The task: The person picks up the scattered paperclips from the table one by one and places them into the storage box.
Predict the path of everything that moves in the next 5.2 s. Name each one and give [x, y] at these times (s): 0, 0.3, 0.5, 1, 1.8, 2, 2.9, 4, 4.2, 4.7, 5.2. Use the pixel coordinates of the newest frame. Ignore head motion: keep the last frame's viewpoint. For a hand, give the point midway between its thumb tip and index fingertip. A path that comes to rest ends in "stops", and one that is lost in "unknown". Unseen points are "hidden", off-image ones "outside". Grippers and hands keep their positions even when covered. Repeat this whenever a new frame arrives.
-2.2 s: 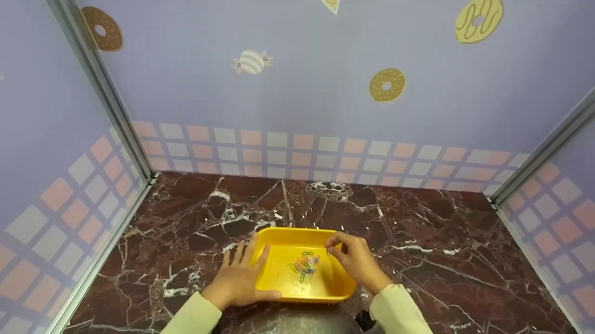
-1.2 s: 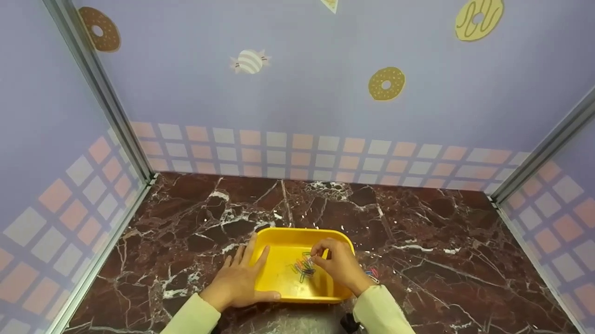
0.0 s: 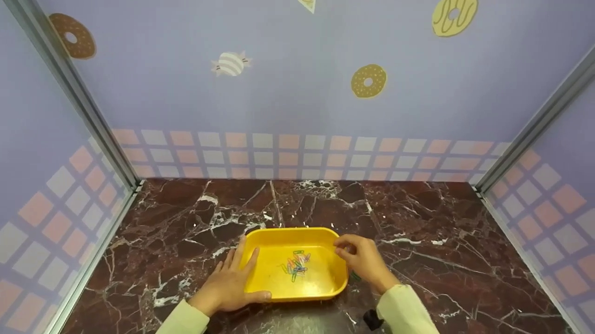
pink paperclip: hidden hidden hidden hidden hidden hidden [361, 268] [357, 265] [354, 260] [349, 256] [342, 252]
right hand: [330, 245] [345, 245] [354, 246] [363, 259] [358, 261] [358, 262] [360, 264] [357, 259] [355, 256] [347, 249] [338, 247]

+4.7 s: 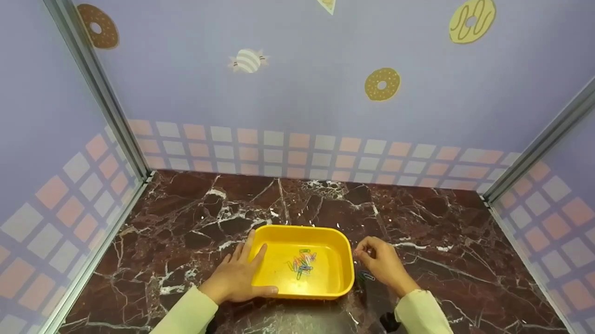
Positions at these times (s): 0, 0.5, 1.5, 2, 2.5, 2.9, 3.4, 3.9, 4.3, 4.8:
pink paperclip: [354, 256] [348, 252] [322, 253] hidden hidden hidden hidden hidden hidden hidden
right hand: [353, 249] [344, 247] [318, 248] [316, 247] [337, 240] [352, 249] [359, 262] [361, 268] stops

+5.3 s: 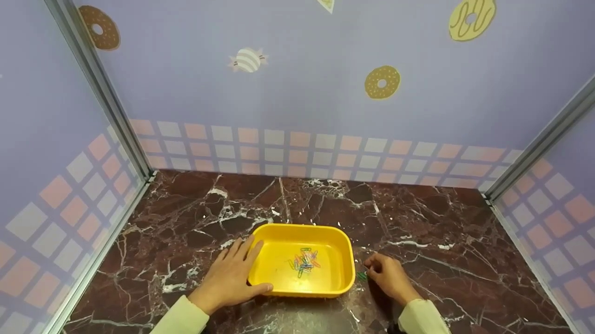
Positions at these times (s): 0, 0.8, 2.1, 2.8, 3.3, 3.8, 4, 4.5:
blue paperclip: [366, 270] [366, 269] [357, 261] [348, 255] [339, 255] [331, 255] [330, 254] [322, 255]
right hand: [365, 266] [366, 265] [360, 258] [345, 251] [337, 251] [329, 252] [328, 252] [321, 253]

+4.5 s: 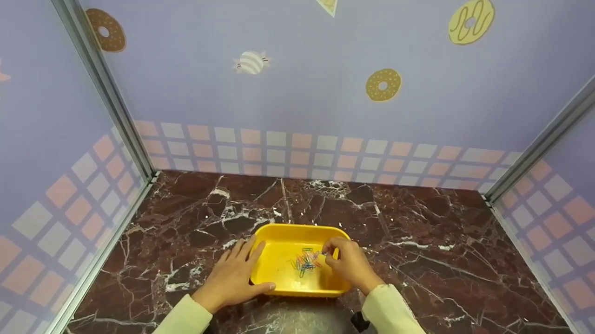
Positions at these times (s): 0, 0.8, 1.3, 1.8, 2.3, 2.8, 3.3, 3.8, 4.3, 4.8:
right hand: [323, 252] [312, 250] [315, 245] [338, 241] [359, 252] [367, 267] [369, 270] [371, 273] [371, 271] [370, 260]

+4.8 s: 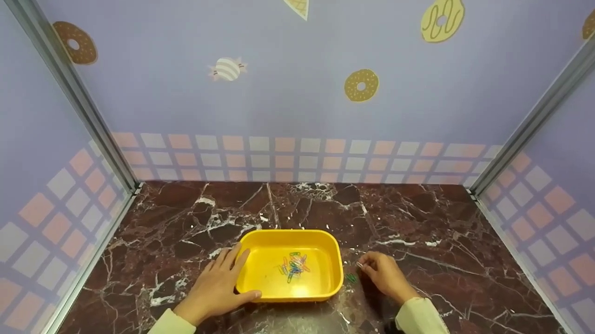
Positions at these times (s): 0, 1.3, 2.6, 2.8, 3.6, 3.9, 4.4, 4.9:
pale pink paperclip: [361, 266] [340, 253] [320, 253] [316, 253] [302, 256] hidden hidden hidden
right hand: [357, 261] [336, 250] [315, 250] [312, 250] [300, 252] [302, 249] [319, 242] [340, 248]

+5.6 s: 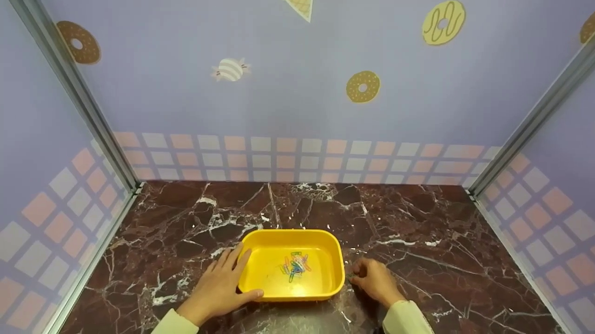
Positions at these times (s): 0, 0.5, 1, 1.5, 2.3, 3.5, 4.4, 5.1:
green paperclip: [351, 278] [352, 277] [353, 271] [353, 259] [332, 255] [312, 256] hidden hidden
right hand: [349, 274] [349, 274] [351, 266] [348, 253] [328, 250] [309, 250] [305, 243] [323, 240]

